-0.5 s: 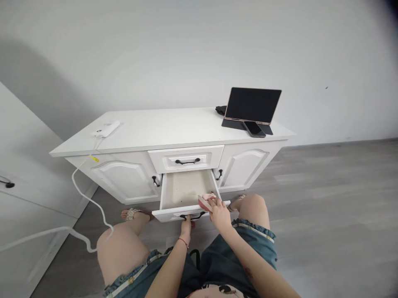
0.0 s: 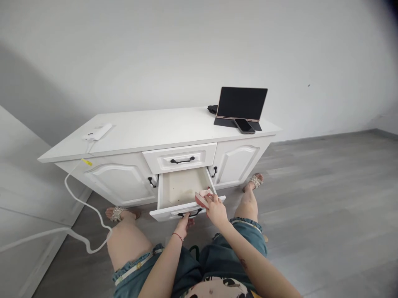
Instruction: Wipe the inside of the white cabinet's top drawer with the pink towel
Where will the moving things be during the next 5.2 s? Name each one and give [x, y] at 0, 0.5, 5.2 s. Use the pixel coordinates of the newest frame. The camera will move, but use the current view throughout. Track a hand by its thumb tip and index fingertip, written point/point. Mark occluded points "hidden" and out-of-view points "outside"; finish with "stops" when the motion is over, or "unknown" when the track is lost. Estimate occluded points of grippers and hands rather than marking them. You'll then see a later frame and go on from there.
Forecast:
pink patterned towel: [203, 198] [203, 198] [229, 204]
white drawer with black handle: [189, 212] [189, 213] [187, 197]
left hand: [190, 213]/[192, 217] [187, 214]/[187, 217] [186, 202]/[182, 205]
right hand: [209, 207]/[205, 197] [208, 207]/[205, 197] [229, 206]/[228, 201]

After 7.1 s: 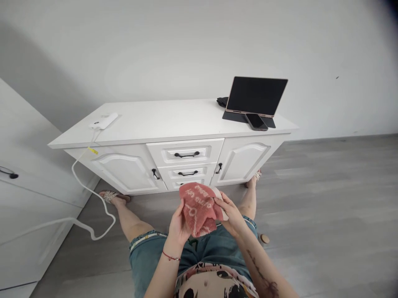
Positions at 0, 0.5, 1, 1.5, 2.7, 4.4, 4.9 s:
pink patterned towel: [201, 208] [205, 197] [193, 211] [187, 207] [193, 215] [201, 201] [205, 195]
left hand: [184, 200]/[190, 199] [191, 205]/[189, 194] unknown

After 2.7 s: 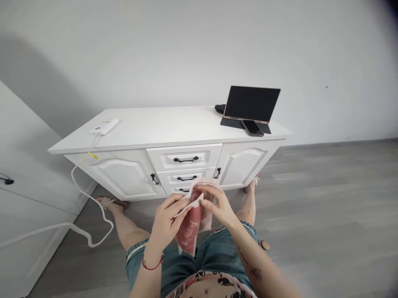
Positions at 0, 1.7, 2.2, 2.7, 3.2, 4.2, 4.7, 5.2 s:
pink patterned towel: [193, 219] [201, 206] [205, 199] [202, 200] [202, 212] [222, 197] [213, 168] [186, 165]
white drawer with black handle: [185, 158] [185, 158] [185, 158] [185, 158] [185, 158] [186, 160] [186, 180] [187, 188]
left hand: [186, 208]/[194, 204] [192, 201]/[192, 201] [194, 205]/[187, 179] [187, 204]/[184, 182] [193, 198]/[199, 201] [182, 165]/[180, 165] [182, 184]/[180, 188] [181, 193]/[178, 196]
right hand: [201, 200]/[195, 192] [213, 194]/[210, 186] [219, 190]/[212, 186] unknown

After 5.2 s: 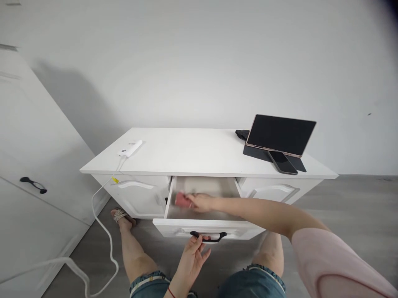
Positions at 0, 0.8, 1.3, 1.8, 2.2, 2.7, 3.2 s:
pink patterned towel: [208, 203] [181, 189] [193, 201] [207, 214] [212, 185] [214, 194] [218, 221]
white drawer with black handle: [208, 232] [208, 239] stops
left hand: [202, 237]/[198, 240] [200, 245]/[199, 248] [200, 247]/[200, 250] stops

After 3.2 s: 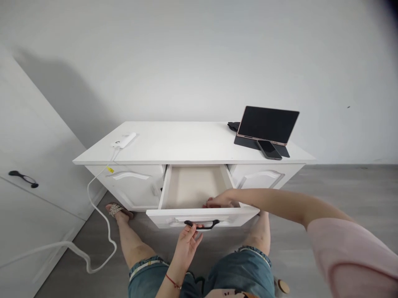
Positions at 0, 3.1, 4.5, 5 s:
pink patterned towel: [210, 204] hidden [242, 229] [221, 246]
white drawer with black handle: [201, 220] [200, 199] [199, 189] [199, 174]
left hand: [195, 225]/[194, 228] [170, 233]/[168, 232] [199, 191]/[195, 196] [198, 175]/[194, 179]

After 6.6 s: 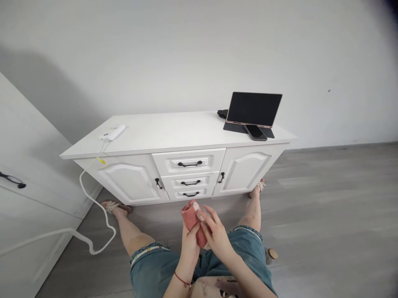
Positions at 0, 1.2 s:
left hand: [199, 221]/[191, 210] [187, 221]/[179, 216]
right hand: [205, 224]/[198, 212] [202, 239]/[192, 235]

